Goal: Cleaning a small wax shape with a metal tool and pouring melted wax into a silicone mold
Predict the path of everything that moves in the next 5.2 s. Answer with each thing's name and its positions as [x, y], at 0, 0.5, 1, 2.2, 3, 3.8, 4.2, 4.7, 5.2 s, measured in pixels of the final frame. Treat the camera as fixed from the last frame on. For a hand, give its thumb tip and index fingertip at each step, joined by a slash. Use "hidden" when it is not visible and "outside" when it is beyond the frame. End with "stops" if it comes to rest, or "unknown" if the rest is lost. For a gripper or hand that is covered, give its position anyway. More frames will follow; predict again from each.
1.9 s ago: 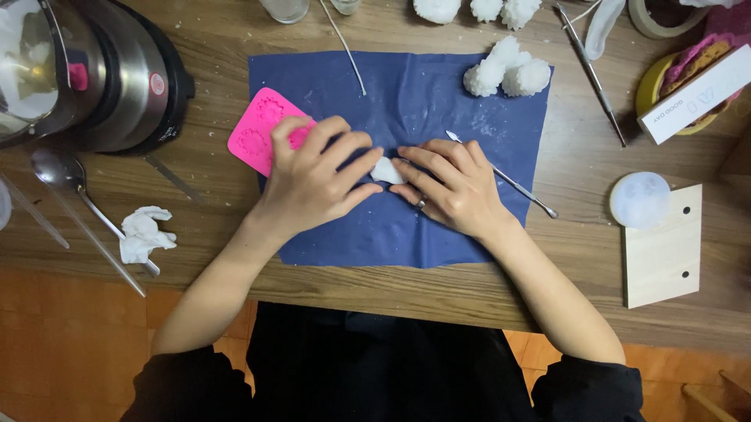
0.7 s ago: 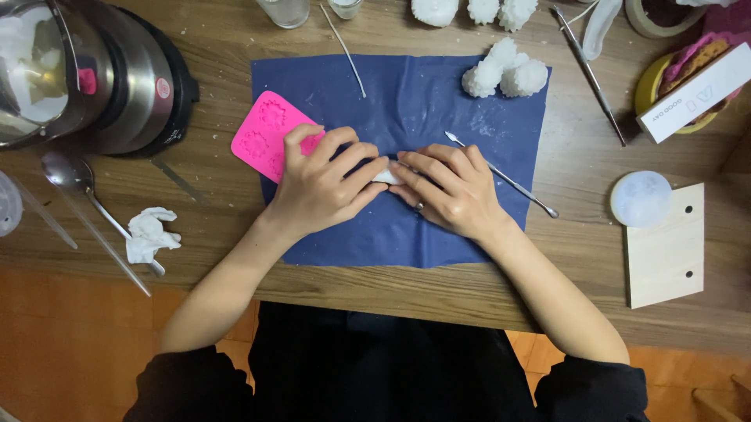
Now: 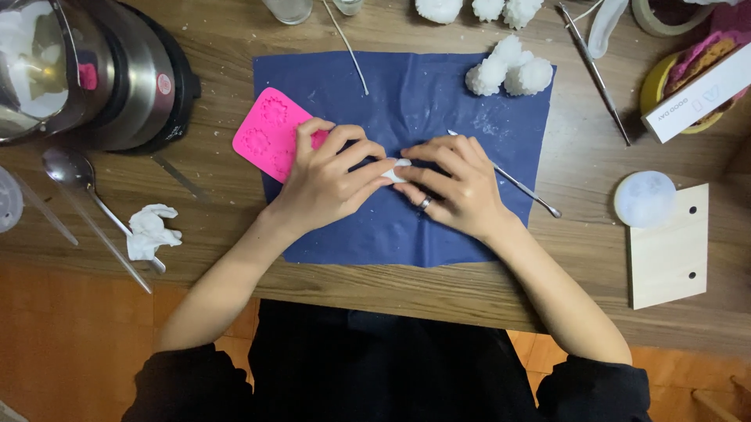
small white wax lump: [397, 171] [399, 170] [399, 167] [401, 160] [407, 150] [399, 158] [402, 155] [396, 158] [394, 158]
left hand: [390, 171]/[386, 169] [388, 162]/[385, 167] [387, 163]/[387, 164] [390, 152]/[391, 141] [396, 148]/[398, 137] [394, 164]/[388, 152] [398, 169]/[403, 150] [398, 157]/[398, 155] [397, 160]/[393, 149]
right hand: [400, 180]/[401, 174] [400, 174]/[405, 159] [408, 182]/[402, 170] [403, 168]/[403, 151] [410, 155]/[407, 139] [421, 167]/[416, 151] [422, 164]/[430, 140] [413, 157]/[410, 156] [411, 160]/[411, 157]

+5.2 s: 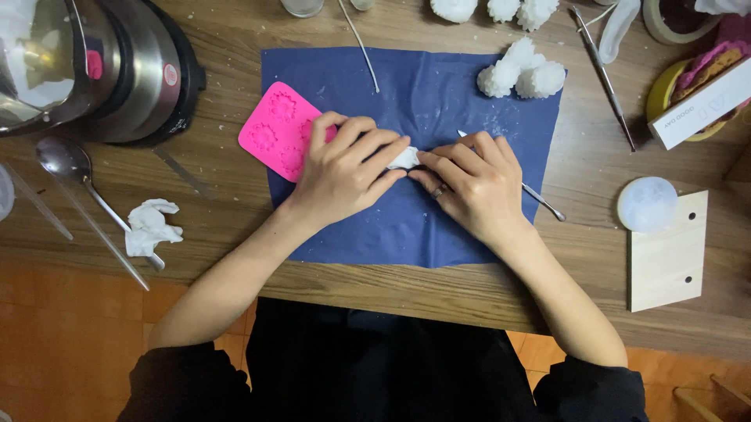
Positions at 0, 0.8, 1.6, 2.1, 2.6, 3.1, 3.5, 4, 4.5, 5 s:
small white wax lump: [405, 158] [403, 164] [404, 162] [413, 158] [387, 171] [359, 184] [417, 187] [401, 172] [385, 156] [369, 141]
left hand: [407, 160]/[405, 149] [405, 182]/[402, 153] [405, 175]/[405, 148] [390, 148]/[397, 122] [360, 77]/[356, 136] [335, 127]/[392, 183] [368, 181]/[409, 165] [394, 127]/[417, 137] [396, 120]/[365, 181] [361, 96]/[378, 119]
right hand: [422, 161]/[423, 157] [416, 175]/[416, 176] [406, 188]/[410, 139] [409, 169]/[412, 147] [445, 110]/[422, 111] [409, 136]/[378, 140] [424, 126]/[412, 176] [391, 199]/[395, 191] [429, 155]/[411, 170] [486, 116]/[485, 167]

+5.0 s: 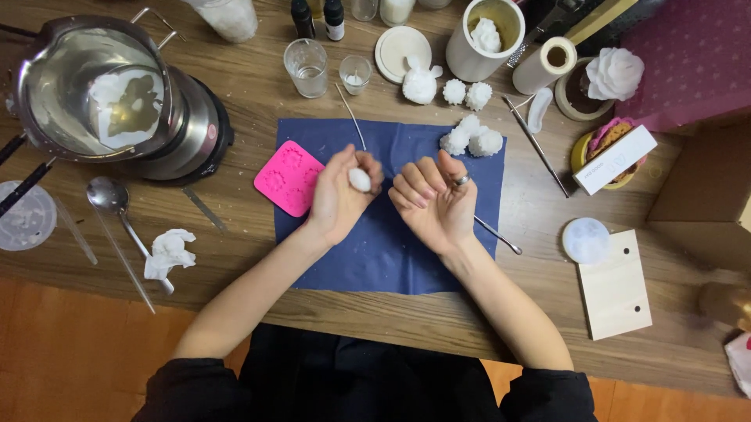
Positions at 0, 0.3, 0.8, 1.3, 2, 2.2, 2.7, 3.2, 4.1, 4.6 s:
small white wax lump: [359, 179] [356, 166] [374, 185] [394, 206] [372, 215] hidden hidden hidden hidden [385, 195]
left hand: [354, 146]/[367, 163] [357, 146]/[376, 147] [356, 140]/[340, 196] [350, 211]/[385, 155] [388, 179]/[393, 201] [375, 161]/[358, 213] [345, 143]/[398, 155] [366, 159]/[379, 175] [356, 164]/[360, 190] [354, 153]/[395, 160]
right hand: [442, 155]/[445, 192] [443, 157]/[445, 192] [423, 154]/[431, 185] [400, 165]/[384, 182] [400, 202]/[394, 188] [420, 163]/[399, 176] [367, 208]/[357, 178] [362, 197]/[351, 191] [359, 212]/[345, 197] [367, 210]/[368, 177]

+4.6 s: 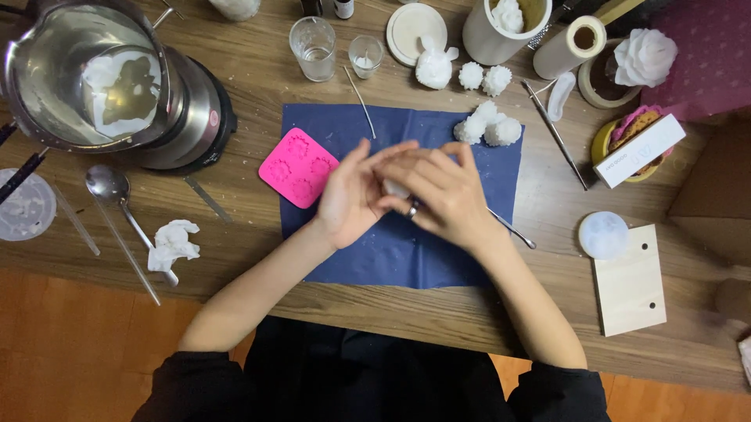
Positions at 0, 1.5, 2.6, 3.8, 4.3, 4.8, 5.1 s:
small white wax lump: [397, 188] hidden [407, 180] [407, 172] [404, 174] stops
left hand: [363, 141]/[406, 148] [374, 153]/[382, 176] [399, 171]/[418, 145] [409, 179]/[419, 146] [406, 175]/[417, 153] [410, 180]/[416, 155] [411, 179]/[417, 152]
right hand: [377, 203]/[378, 168] [371, 202]/[368, 194] [408, 183]/[408, 167] [416, 172]/[418, 164] stops

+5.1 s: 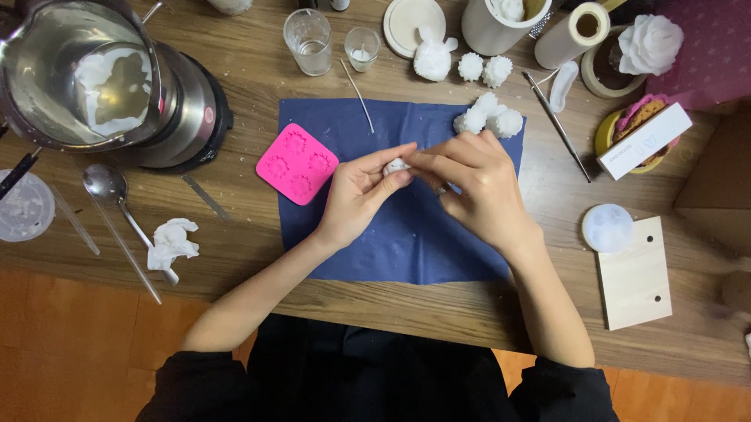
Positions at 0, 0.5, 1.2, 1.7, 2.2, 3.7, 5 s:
small white wax lump: [397, 168] [397, 162] [393, 166] [392, 168] [392, 169] [400, 172] [416, 168]
left hand: [408, 173]/[414, 145] [405, 171]/[413, 136] [400, 168]/[409, 152] [407, 173]/[411, 152] [402, 169]/[408, 149] [404, 172]/[413, 146] [394, 160]/[418, 145]

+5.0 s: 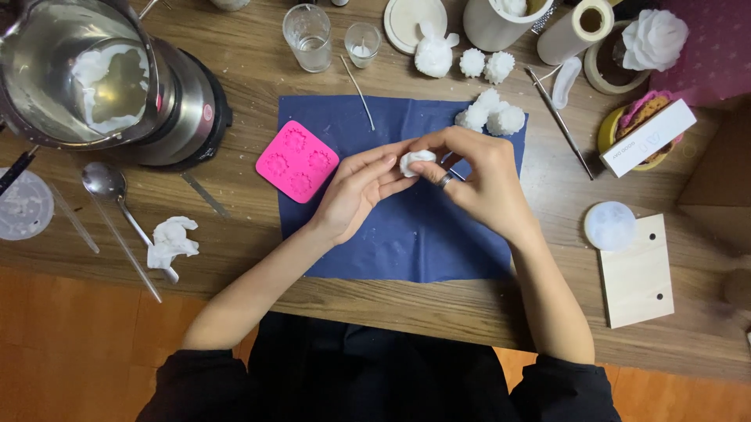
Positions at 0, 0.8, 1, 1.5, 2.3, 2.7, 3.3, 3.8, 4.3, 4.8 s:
small white wax lump: [417, 163] [308, 115] [158, 75] [33, 38] [116, 58] [128, 63] [124, 99] stops
left hand: [395, 156]/[419, 140] [398, 146]/[414, 144] [407, 139]/[435, 143] [402, 144]/[431, 151] [397, 153]/[413, 151] [397, 153]/[414, 155] [405, 147]/[430, 152] [376, 139]/[396, 118] [366, 190]/[334, 113] [322, 190]/[279, 131]
right hand: [406, 166]/[411, 152] [298, 123]/[295, 104] [141, 79]/[145, 59] [42, 34]/[15, 32] [152, 30]/[133, 42] [164, 42]/[140, 50] [132, 41]/[151, 47] [467, 161]/[466, 156] [457, 178]/[475, 173] [458, 173]/[472, 178]

